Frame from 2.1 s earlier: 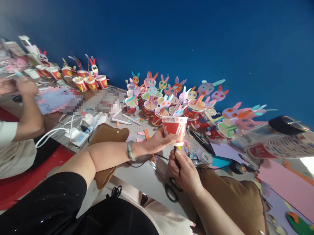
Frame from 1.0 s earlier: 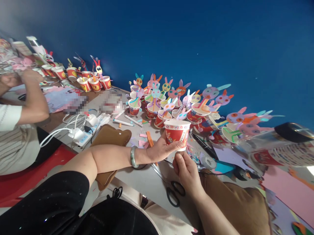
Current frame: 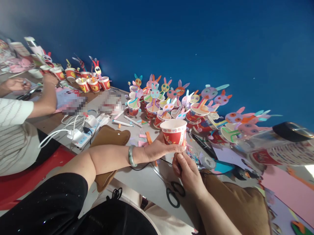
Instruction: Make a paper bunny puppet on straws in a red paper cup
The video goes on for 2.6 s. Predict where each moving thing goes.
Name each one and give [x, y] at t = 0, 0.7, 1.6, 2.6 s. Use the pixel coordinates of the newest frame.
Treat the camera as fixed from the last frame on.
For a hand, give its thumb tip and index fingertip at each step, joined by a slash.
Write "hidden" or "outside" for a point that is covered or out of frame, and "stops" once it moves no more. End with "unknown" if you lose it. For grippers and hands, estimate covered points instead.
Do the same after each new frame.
red paper cup: [174, 134] [181, 136] [179, 135] [177, 134]
left hand: [186, 150]/[182, 141] [187, 153]/[187, 136] [187, 155]/[186, 142] [185, 152]/[184, 141]

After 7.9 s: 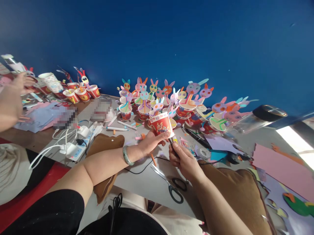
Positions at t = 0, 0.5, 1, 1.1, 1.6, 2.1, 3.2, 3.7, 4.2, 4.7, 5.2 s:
dark-handled craft tool: [173, 146] [171, 143] [171, 143] [171, 143] [171, 143] [171, 142] [170, 142] [170, 142] [170, 142] [169, 141] [167, 142]
right hand: [174, 141]/[172, 153] [170, 143]/[171, 151] [168, 144]/[172, 149] [170, 143]/[171, 152] [172, 142]/[170, 152] [168, 144]/[172, 149] [170, 144]/[170, 151] [169, 145]/[171, 151] [168, 144]/[171, 150] [168, 144]/[171, 151] [167, 145]/[166, 147]

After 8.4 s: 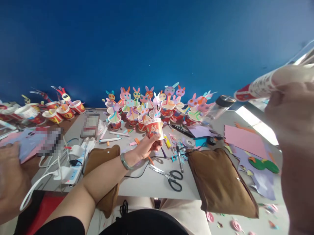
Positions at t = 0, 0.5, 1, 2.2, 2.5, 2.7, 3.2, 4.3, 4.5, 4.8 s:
red paper cup: [155, 130] [155, 131] [155, 131] [150, 127] [158, 134] [161, 135] [161, 136] [156, 131] stops
dark-handled craft tool: [163, 152] [163, 152] [163, 152] [165, 142] [170, 145] [170, 145] [169, 147] [162, 144] stops
stack of red paper cups: [262, 86] [247, 108] [228, 116] [219, 118] stops
left hand: [162, 134]/[161, 138] [162, 135]/[160, 140] [161, 135]/[161, 140] [153, 127]/[160, 136] [166, 141]/[164, 142] [170, 147]/[167, 140] [168, 145]/[166, 137] [155, 127]/[159, 134] [156, 128]/[159, 134] [158, 131]/[156, 137]
right hand: [270, 92]/[274, 85] [250, 104]/[255, 104] [235, 107]/[232, 110] [162, 142]/[163, 146] [161, 145]/[167, 141] [161, 148]/[164, 141] [159, 150]/[163, 145] [162, 146]/[165, 154] stops

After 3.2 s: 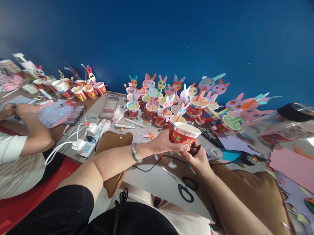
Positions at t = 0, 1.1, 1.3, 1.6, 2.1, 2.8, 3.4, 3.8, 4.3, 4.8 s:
red paper cup: [184, 136] [179, 129] [179, 129] [178, 128] [177, 128] [177, 130] stops
dark-handled craft tool: [193, 151] [184, 145] [184, 145] [185, 144] [186, 146] [185, 145] [184, 147] stops
left hand: [192, 148]/[189, 139] [179, 123]/[181, 133] [180, 125]/[181, 133] [183, 129]/[177, 136] [186, 131]/[174, 136] [186, 133]/[174, 137] [188, 137]/[183, 132] [188, 137]/[183, 132] [189, 138]/[183, 133] [189, 139]/[182, 136]
right hand: [177, 150]/[182, 146] [182, 148]/[182, 157] [183, 147]/[183, 157] [183, 145]/[183, 156] [181, 145]/[182, 150] [181, 145]/[184, 154] [181, 145]/[184, 153] [181, 145]/[184, 154] [180, 146]/[184, 153] [180, 147]/[183, 156]

